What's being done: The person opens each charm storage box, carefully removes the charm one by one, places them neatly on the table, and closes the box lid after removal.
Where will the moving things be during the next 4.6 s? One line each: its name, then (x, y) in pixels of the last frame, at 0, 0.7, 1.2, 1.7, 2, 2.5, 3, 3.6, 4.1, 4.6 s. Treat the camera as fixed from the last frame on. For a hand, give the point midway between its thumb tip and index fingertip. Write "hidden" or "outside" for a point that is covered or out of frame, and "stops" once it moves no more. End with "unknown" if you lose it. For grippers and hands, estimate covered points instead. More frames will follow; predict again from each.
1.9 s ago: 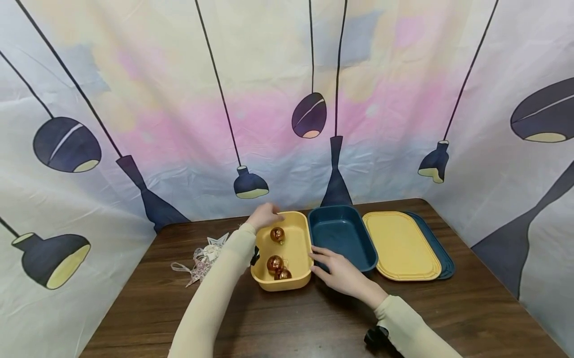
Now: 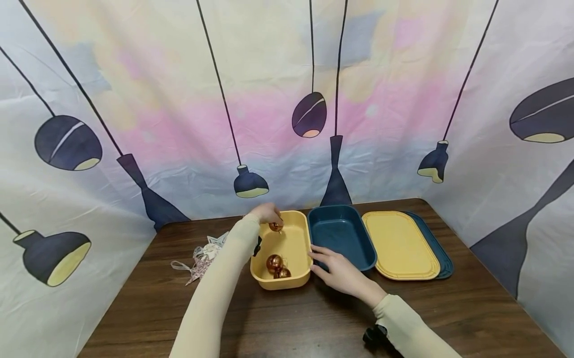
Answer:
shiny copper ball ornament: (275, 225) (252, 212) (235, 218) (233, 231) stops
left hand: (272, 225) (249, 207) (233, 216) (230, 226) (229, 228) (223, 229) (222, 230) (223, 230) (224, 229) (225, 222)

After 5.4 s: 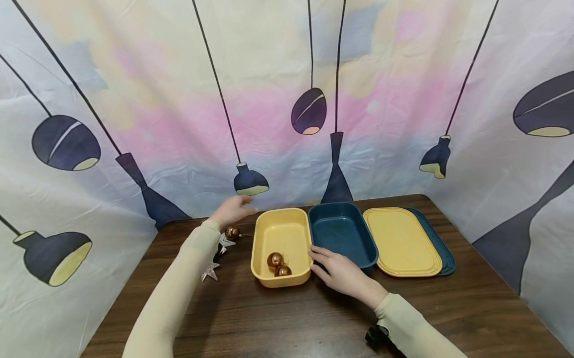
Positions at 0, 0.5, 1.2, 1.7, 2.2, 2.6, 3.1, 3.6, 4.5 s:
shiny copper ball ornament: (274, 261) (274, 261) (274, 261) (274, 261) (275, 260) (274, 260) (271, 240) (245, 220) (228, 234)
left hand: (248, 204) (265, 217) (273, 242) (272, 258) (270, 263) (271, 262) (267, 241) (244, 221) (226, 234)

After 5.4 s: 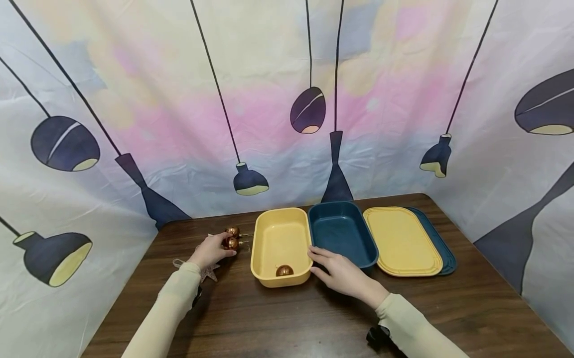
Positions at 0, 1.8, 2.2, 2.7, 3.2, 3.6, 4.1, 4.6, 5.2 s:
left hand: (226, 244) (229, 245) (226, 243) (227, 245) (228, 248) (232, 248) (241, 237) (258, 233) (275, 250)

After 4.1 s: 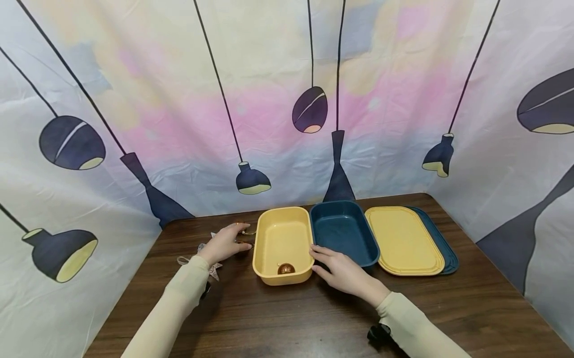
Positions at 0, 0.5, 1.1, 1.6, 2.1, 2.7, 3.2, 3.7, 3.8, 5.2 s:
shiny copper ball ornament: (286, 270) (286, 270) (286, 270) (286, 270) (301, 259) (301, 261) (296, 254) (273, 228) (265, 225) (217, 254)
left hand: (243, 236) (260, 232) (277, 248) (283, 258) (294, 262) (298, 265) (293, 257) (270, 230) (262, 227) (212, 252)

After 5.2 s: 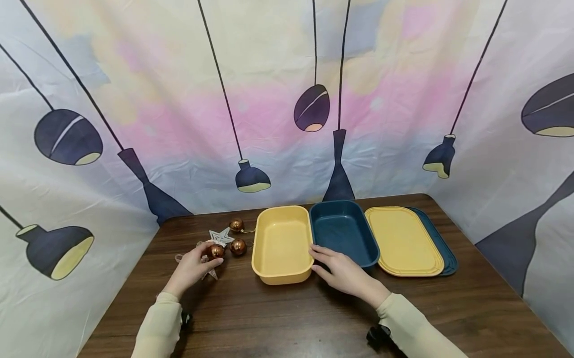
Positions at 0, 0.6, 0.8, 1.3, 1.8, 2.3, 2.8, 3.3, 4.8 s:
shiny copper ball ornament: (216, 253) (222, 261) (227, 260) (227, 261) (221, 270) stops
left hand: (210, 251) (216, 259) (216, 259) (216, 260) (222, 247) (266, 223) (334, 228) (385, 259) (403, 283)

